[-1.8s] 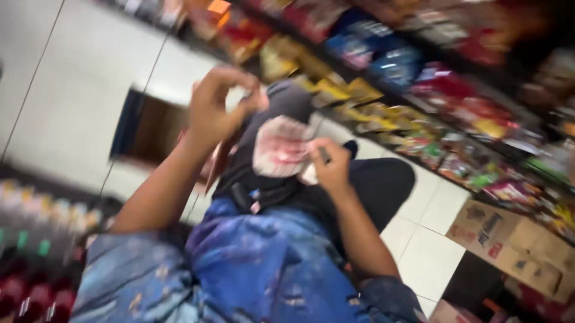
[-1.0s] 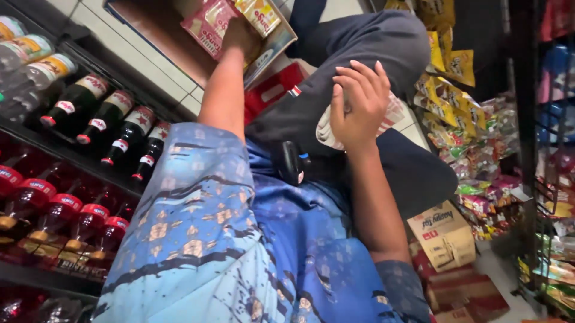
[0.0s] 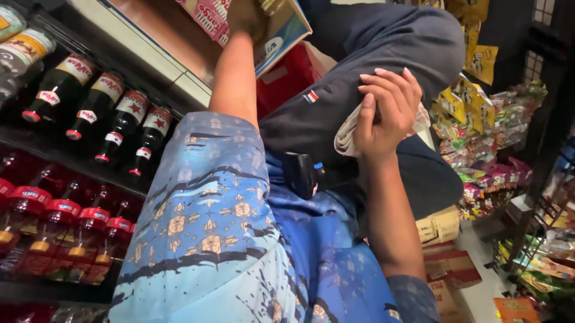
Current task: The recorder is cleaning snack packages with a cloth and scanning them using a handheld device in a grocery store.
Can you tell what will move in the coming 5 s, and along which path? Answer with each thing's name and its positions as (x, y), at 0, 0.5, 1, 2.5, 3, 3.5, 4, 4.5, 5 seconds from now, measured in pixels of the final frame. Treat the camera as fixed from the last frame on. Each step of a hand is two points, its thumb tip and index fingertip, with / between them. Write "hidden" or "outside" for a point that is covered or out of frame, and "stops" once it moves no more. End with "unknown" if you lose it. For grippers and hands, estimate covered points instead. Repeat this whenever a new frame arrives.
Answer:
red-and-white checked cloth: (364, 130) (361, 130) (342, 119) (466, 178) (454, 168) (424, 187) (470, 180) (446, 184) (454, 221)
yellow Tango wafer pack: (272, 7) (247, 46) (348, 118) (563, 309) (561, 304) outside outside outside (560, 287)
left hand: (267, 18)/(259, 11) (216, 27)/(218, 20) outside (423, 148)/(422, 139) (433, 124)/(420, 141) (449, 109)/(438, 127) (451, 117)/(438, 137) (447, 93)/(438, 118) (416, 155)/(405, 149)
right hand: (368, 95)/(363, 92) (377, 104)/(389, 92) (339, 119)/(372, 94) (431, 176)/(469, 169) (405, 169)/(445, 151) (407, 181)/(421, 168) (451, 181)/(459, 167) (408, 188)/(433, 166) (416, 215)/(439, 214)

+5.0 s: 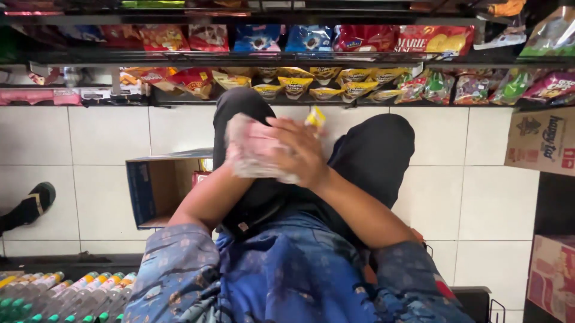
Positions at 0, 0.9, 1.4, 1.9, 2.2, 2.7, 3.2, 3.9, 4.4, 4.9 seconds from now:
red-and-white checked cloth: (256, 151) (233, 127) (227, 128) stops
black handheld barcode scanner: (253, 218) (253, 218) (243, 224) (295, 186) (331, 130) (346, 122) (331, 135) (237, 224) (247, 221) (247, 221)
yellow Tango wafer pack: (314, 121) (317, 129) (312, 131) (303, 118) (297, 110) (299, 109) (296, 107) (302, 111) (303, 116) (304, 121)
left hand: (317, 123)/(320, 125) (321, 139)/(319, 124) (312, 120)/(321, 125) (301, 111)/(307, 105) (296, 114)/(300, 101) (298, 115)/(301, 104) (298, 114)/(300, 103) (296, 111)/(302, 102) (295, 98)/(313, 111) (289, 96)/(319, 115)
right hand: (274, 165)/(268, 153) (252, 118)/(247, 109) (259, 229)/(251, 216) (311, 198)/(298, 180) (332, 148)/(334, 133) (340, 141)/(341, 132) (330, 154)/(329, 142) (259, 225)/(242, 222) (310, 140)/(315, 132) (317, 128)/(322, 115)

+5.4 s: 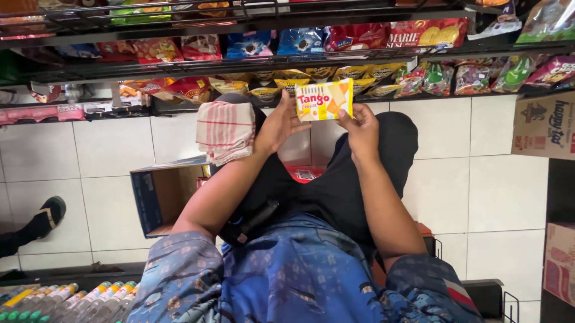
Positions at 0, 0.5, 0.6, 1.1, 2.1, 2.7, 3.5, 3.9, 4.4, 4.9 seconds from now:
left hand: (282, 92)/(307, 98) (299, 103)/(305, 102) (299, 104)/(305, 103) (297, 105)/(304, 104) (282, 93)/(293, 96) (288, 91)/(298, 95) (395, 153)/(405, 137) outside unknown
right hand: (339, 111)/(343, 107) (342, 110)/(344, 105) (342, 111)/(344, 106) (335, 113)/(336, 105) outside unknown

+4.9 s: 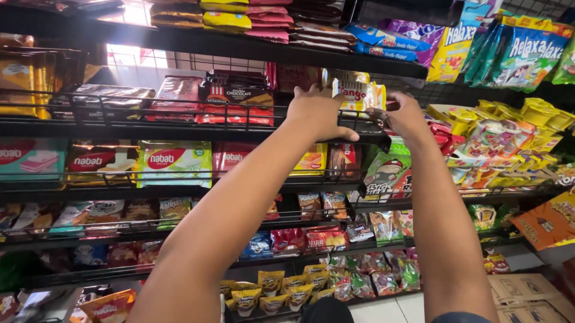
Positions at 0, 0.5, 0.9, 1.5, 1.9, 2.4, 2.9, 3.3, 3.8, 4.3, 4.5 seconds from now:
red-and-white checked cloth: (200, 319) (200, 319) (200, 319) (200, 319) (200, 319) (200, 319) (200, 319) (200, 319) (200, 319) (200, 319) outside
yellow Tango wafer pack: (359, 96) (358, 96) (360, 99) (342, 112) (342, 112) hidden hidden hidden hidden hidden hidden
left hand: (356, 143)/(342, 97) (355, 141)/(339, 109) (354, 139)/(338, 107) (309, 282)/(325, 265) outside/(225, 318) outside (198, 316)/(205, 320) (208, 312)/(209, 316) (214, 313)/(219, 315) outside outside
right hand: (367, 111)/(376, 101) (370, 110)/(387, 95) (417, 98)/(417, 97) (360, 265)/(359, 265) outside/(319, 313) outside/(328, 319) outside outside/(324, 322) outside outside outside

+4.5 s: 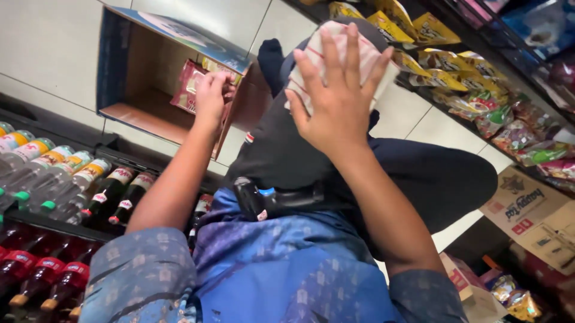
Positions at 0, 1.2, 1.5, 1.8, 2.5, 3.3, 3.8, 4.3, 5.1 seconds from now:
red-and-white checked cloth: (340, 67) (324, 96) (302, 84) (299, 83) (298, 72) (321, 68) (326, 81) (404, 127) (453, 165)
yellow Tango wafer pack: (218, 68) (218, 68) (218, 68) (211, 13) (219, 27) (207, 54) (162, 89) (473, 288) (449, 208)
left hand: (222, 75)/(227, 77) (223, 70)/(229, 75) (228, 36)/(217, 31) (237, 19)/(228, 8) (242, 26)/(234, 24) (227, 62)/(215, 57) (160, 60)/(153, 47) (283, 75)/(297, 45) (368, 127)/(376, 122)
right hand: (289, 91)/(299, 54) (292, 86)/(298, 63) (286, 87)/(287, 79) (280, 74)/(287, 68) (288, 74)/(291, 75) (298, 55)/(303, 49) (291, 115)/(351, 46) (407, 109)/(393, 97) (430, 170)/(445, 157)

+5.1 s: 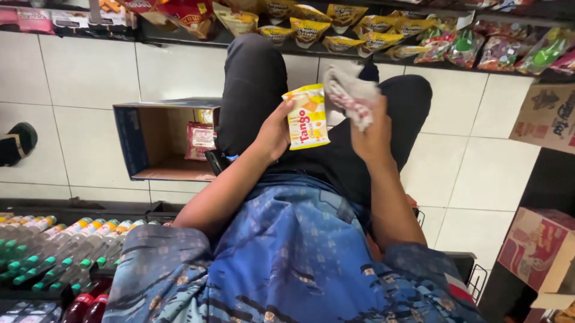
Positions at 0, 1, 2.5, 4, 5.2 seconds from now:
red-and-white checked cloth: (349, 94) (346, 141) (256, 84) (243, 93) (243, 93)
black handheld barcode scanner: (218, 162) (218, 162) (218, 162) (224, 158) (349, 116)
yellow Tango wafer pack: (306, 117) (282, 87) (310, 101) (328, 135) (336, 69)
left hand: (290, 101)/(301, 96) (276, 100)/(284, 85) (303, 122)/(314, 110) (328, 143)/(326, 137) (301, 89)/(311, 85)
right hand: (355, 110)/(362, 94) (352, 148)/(346, 138) (262, 114)/(250, 82) (241, 164)/(236, 146) (339, 131)/(342, 126)

